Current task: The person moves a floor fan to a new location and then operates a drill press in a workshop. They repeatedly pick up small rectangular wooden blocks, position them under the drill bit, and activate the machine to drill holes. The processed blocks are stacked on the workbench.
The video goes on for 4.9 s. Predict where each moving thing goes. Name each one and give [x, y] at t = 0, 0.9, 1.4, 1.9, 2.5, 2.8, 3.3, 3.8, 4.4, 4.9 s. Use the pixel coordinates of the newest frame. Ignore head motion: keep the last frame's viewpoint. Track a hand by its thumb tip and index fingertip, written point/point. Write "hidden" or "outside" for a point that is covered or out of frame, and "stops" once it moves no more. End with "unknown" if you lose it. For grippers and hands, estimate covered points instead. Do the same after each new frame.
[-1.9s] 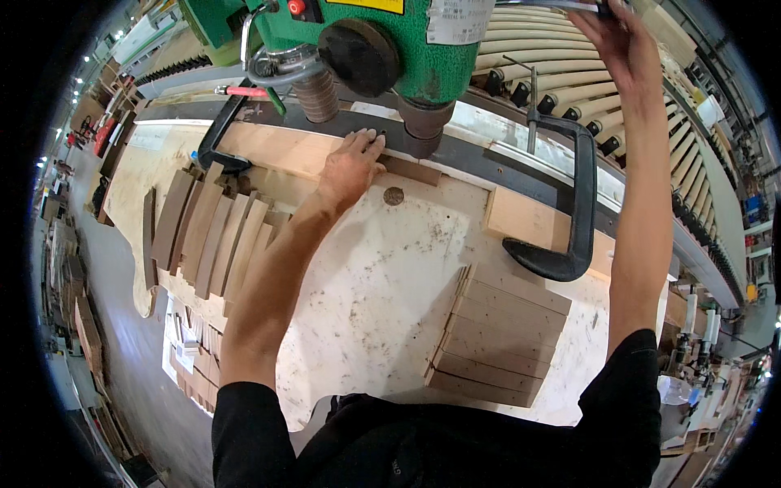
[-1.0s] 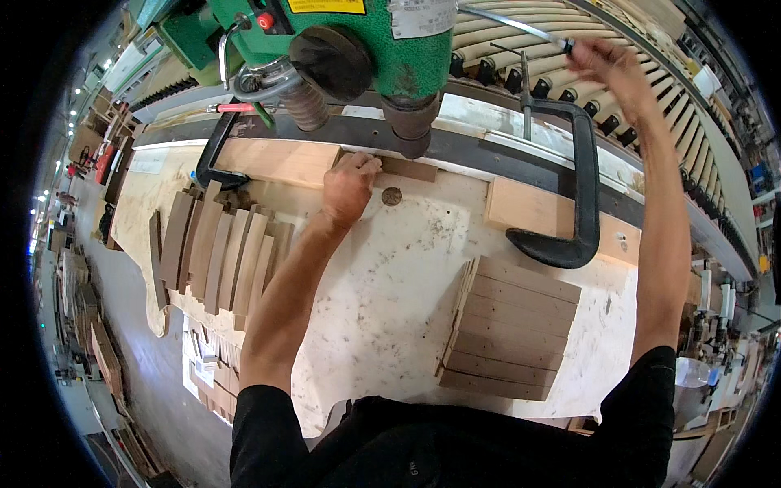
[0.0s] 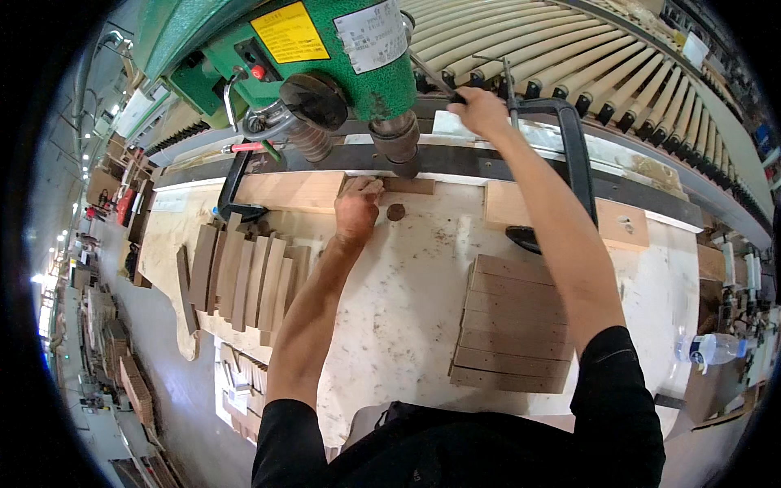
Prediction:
drill press feed lever with black grip: [437, 81] [483, 42] [451, 91] [477, 91] hidden hidden hidden hidden [498, 8] [493, 10]
small brown wooden block: [392, 184] [435, 189] [437, 189] [438, 189] [370, 306] [462, 412] [494, 399] stops
left hand: [377, 193]/[380, 186] [402, 193]/[394, 190] [403, 195]/[397, 194] [398, 189]/[394, 183] [322, 314]/[324, 300] [402, 399]/[413, 386] [440, 389]/[444, 378] [452, 390]/[451, 373] [328, 349]/[307, 334] [326, 304]/[327, 290]
right hand: [449, 109]/[456, 96] [528, 60]/[531, 49] [449, 111]/[460, 92] [473, 105]/[483, 89] [527, 11]/[524, 4] [528, 10]/[523, 2] [526, 10]/[521, 1] [544, 16]/[536, 5] [541, 15]/[545, 1] [543, 16]/[541, 2]

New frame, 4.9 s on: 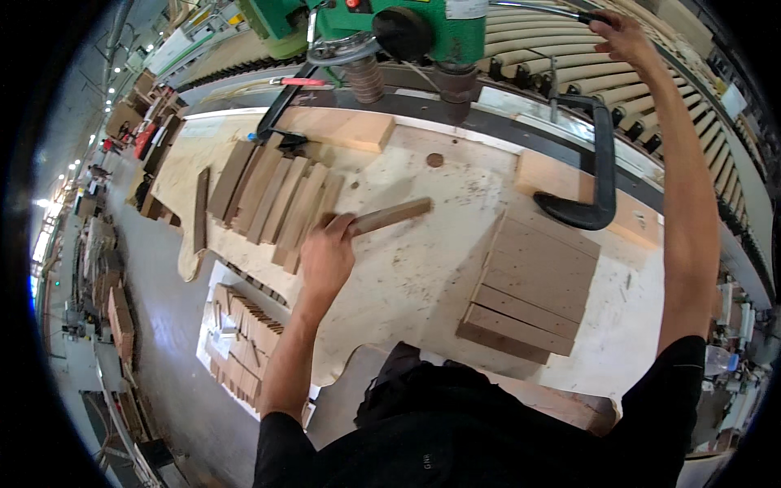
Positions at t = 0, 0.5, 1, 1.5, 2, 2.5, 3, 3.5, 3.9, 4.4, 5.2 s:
drill press feed lever with black grip: [552, 10] [545, 12] [538, 41] [499, 79] [508, 56] [544, 18] [545, 16] [545, 15] [543, 15] [543, 19] [496, 79]
small brown wooden block: [381, 218] [443, 153] [430, 138] [434, 140] [429, 140] [443, 144] [450, 143] [450, 143] [448, 141] [471, 151] [474, 149]
left hand: [349, 231]/[353, 217] [430, 161]/[434, 158] [414, 140]/[411, 139] [413, 143]/[413, 141] [415, 142]/[413, 142] [422, 149]/[415, 134] [511, 177]/[521, 167] [512, 183]/[522, 170] [411, 144]/[407, 127] [435, 149]/[430, 145] [437, 148]/[433, 146]
right hand: [593, 24]/[593, 13] [589, 25]/[588, 14] [572, 70]/[575, 63] [491, 89]/[501, 80] [523, 93]/[529, 84] [585, 28]/[583, 26] [587, 28]/[587, 24] [587, 26]/[587, 23] [585, 26]/[584, 24] [583, 33]/[584, 31] [477, 84]/[489, 76]

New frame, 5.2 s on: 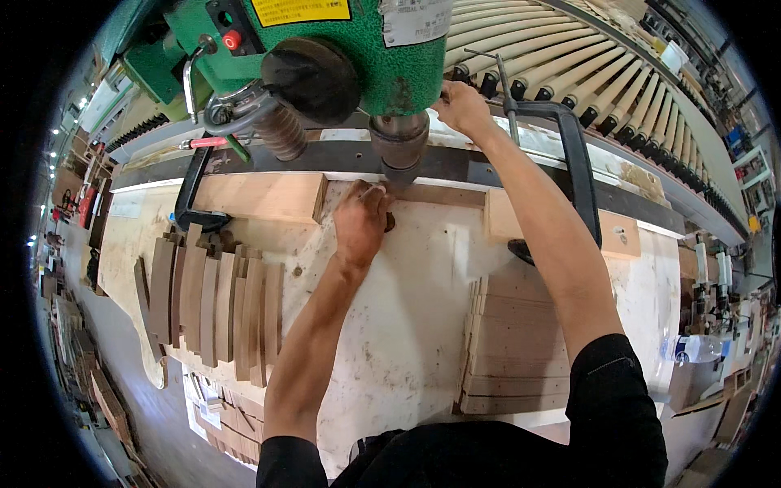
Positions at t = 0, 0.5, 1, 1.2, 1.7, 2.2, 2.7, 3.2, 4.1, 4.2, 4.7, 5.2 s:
drill press feed lever with black grip: [443, 94] hidden hidden hidden hidden [516, 13] [501, 23] [509, 41] [447, 79] [474, 62] [509, 20] [480, 61]
small brown wooden block: [432, 194] [417, 210] [490, 435] [502, 415] [507, 409] stops
small brown wooden block: hidden hidden hidden hidden hidden [245, 312] [386, 214] [380, 186] [383, 186] [382, 186] [431, 191] [434, 191]
left hand: [387, 198]/[382, 196] [372, 213]/[367, 196] [425, 426]/[437, 416] [439, 413]/[454, 400] [446, 409]/[440, 397] [265, 319]/[258, 310] [373, 226]/[374, 217] [360, 192]/[361, 192] [359, 193]/[361, 191] [366, 195]/[367, 191] [405, 196]/[386, 187] [388, 195]/[383, 189]
right hand: [422, 104]/[434, 91] [560, 17]/[555, 13] [553, 16]/[551, 18] [558, 18]/[557, 21] [563, 28]/[563, 25] [561, 28]/[561, 14] [555, 43]/[557, 34] [549, 69]/[555, 57] [449, 106]/[460, 89] [499, 101]/[504, 90] [564, 38]/[557, 33] [504, 93]/[512, 86]

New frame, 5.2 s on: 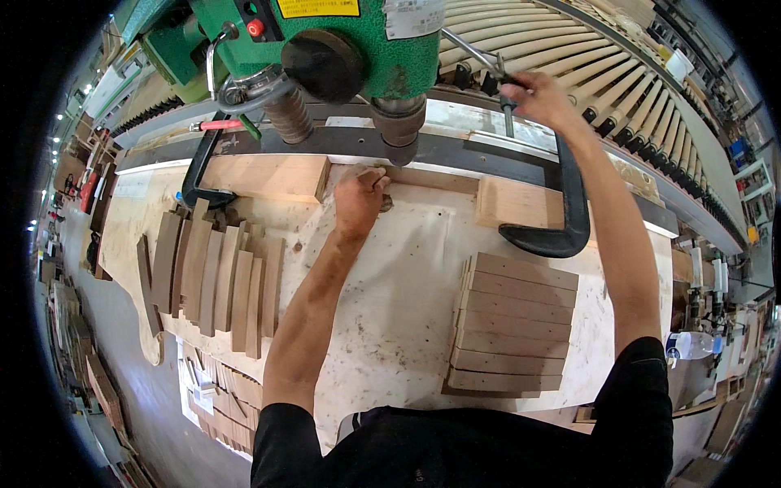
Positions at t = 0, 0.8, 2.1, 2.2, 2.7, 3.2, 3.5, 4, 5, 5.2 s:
drill press feed lever with black grip: [480, 57] [474, 69] [550, 31] [556, 28] [502, 12] [501, 19] [498, 18] [504, 23] [415, 72] [414, 72]
small brown wooden block: [430, 178] [432, 178] [496, 396] stops
small brown wooden block: hidden hidden hidden hidden [274, 274] [354, 255] [375, 234] [377, 176] stops
left hand: [386, 181]/[382, 174] [393, 179]/[392, 173] [413, 383]/[409, 370] [346, 350]/[332, 333] [294, 293]/[277, 281] [343, 269]/[345, 259] [367, 230]/[369, 221] [370, 186]/[376, 180] [356, 186]/[364, 181] [359, 181]/[365, 177]
right hand: [501, 89]/[509, 83] [483, 98]/[491, 87] [553, 32]/[550, 25] [560, 32]/[555, 28] [547, 28]/[549, 15] [545, 35]/[548, 25] [545, 35]/[549, 26] [550, 43]/[554, 33] [420, 102]/[433, 91] [422, 102]/[434, 93]

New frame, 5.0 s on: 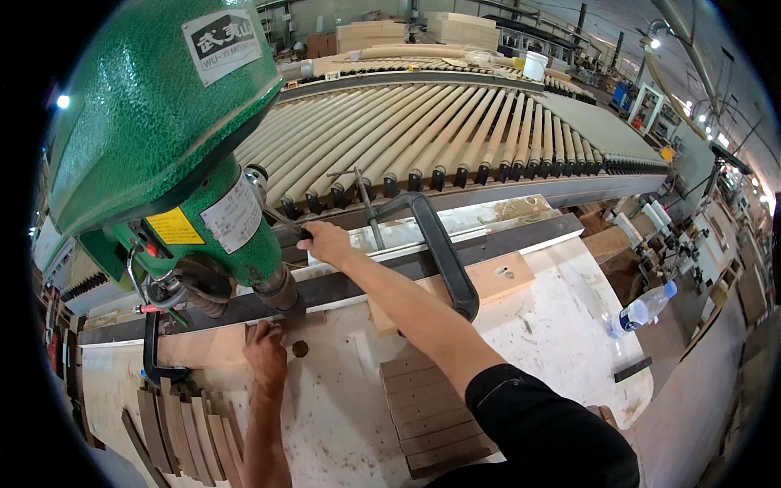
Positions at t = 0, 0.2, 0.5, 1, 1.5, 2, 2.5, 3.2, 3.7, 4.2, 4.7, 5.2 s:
drill press feed lever with black grip: [286, 221] [284, 221] [312, 183] [314, 158] [323, 168] [303, 211] [298, 212] hidden hidden [332, 136] [338, 139] [326, 146]
small brown wooden block: [288, 325] [286, 324] [285, 325] [292, 322] [327, 312] [328, 314] [331, 311] [354, 450] [463, 459] stops
small brown wooden block: hidden hidden hidden hidden hidden hidden hidden hidden hidden hidden [224, 446] [295, 368]
left hand: [275, 338]/[279, 333] [276, 334]/[278, 329] [280, 331]/[276, 324] [281, 329]/[253, 326] [305, 323]/[293, 321] [297, 329]/[291, 326] [294, 323]/[290, 323] [315, 469]/[309, 453] [412, 479]/[414, 467] [265, 465]/[248, 458] [243, 469]/[233, 459] [281, 380]/[281, 370]
right hand: [298, 246]/[306, 231] [300, 246]/[307, 232] [355, 194]/[359, 177] [351, 149]/[368, 141] [359, 172]/[372, 164] [317, 234]/[328, 224] [313, 236]/[320, 223] [354, 137]/[361, 133] [345, 134]/[358, 135] [365, 130]/[367, 117] [371, 133]/[374, 127] [367, 141]/[371, 139]

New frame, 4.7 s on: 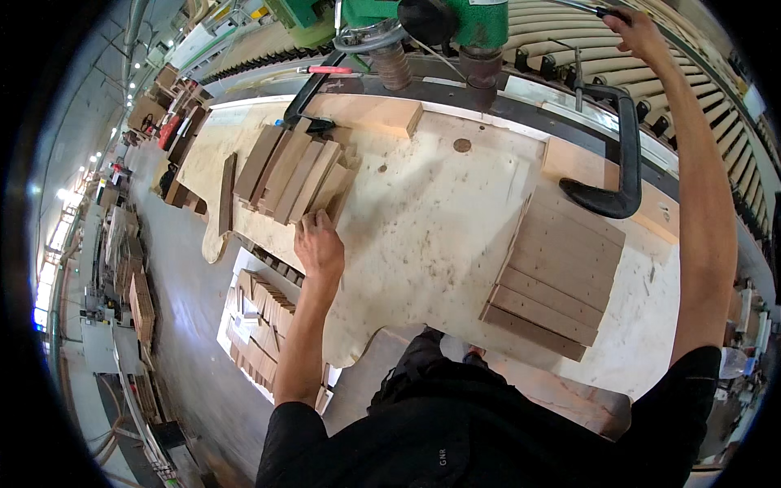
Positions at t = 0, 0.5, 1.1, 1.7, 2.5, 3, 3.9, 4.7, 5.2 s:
drill press feed lever with black grip: [583, 6] [573, 3] [571, 9] [539, 51] [570, 20] [563, 2] [534, 57] hidden hidden
small brown wooden block: [328, 195] [449, 161] [462, 126] [468, 125] [466, 124] [484, 130] [512, 138] [492, 145] [533, 330]
left hand: [328, 224]/[326, 211] [429, 164]/[434, 156] [448, 130]/[457, 126] [447, 130]/[456, 123] [453, 126]/[454, 120] [475, 134]/[460, 126] [482, 135]/[469, 126] [453, 148]/[456, 139] [463, 311]/[486, 297]
right hand: [615, 18]/[617, 17] [611, 19]/[614, 21] [607, 25]/[613, 21] [540, 74]/[555, 75] [602, 46]/[607, 37] [611, 19]/[611, 17] [530, 75]/[541, 74] [611, 8]/[610, 10] [601, 5]/[603, 9]

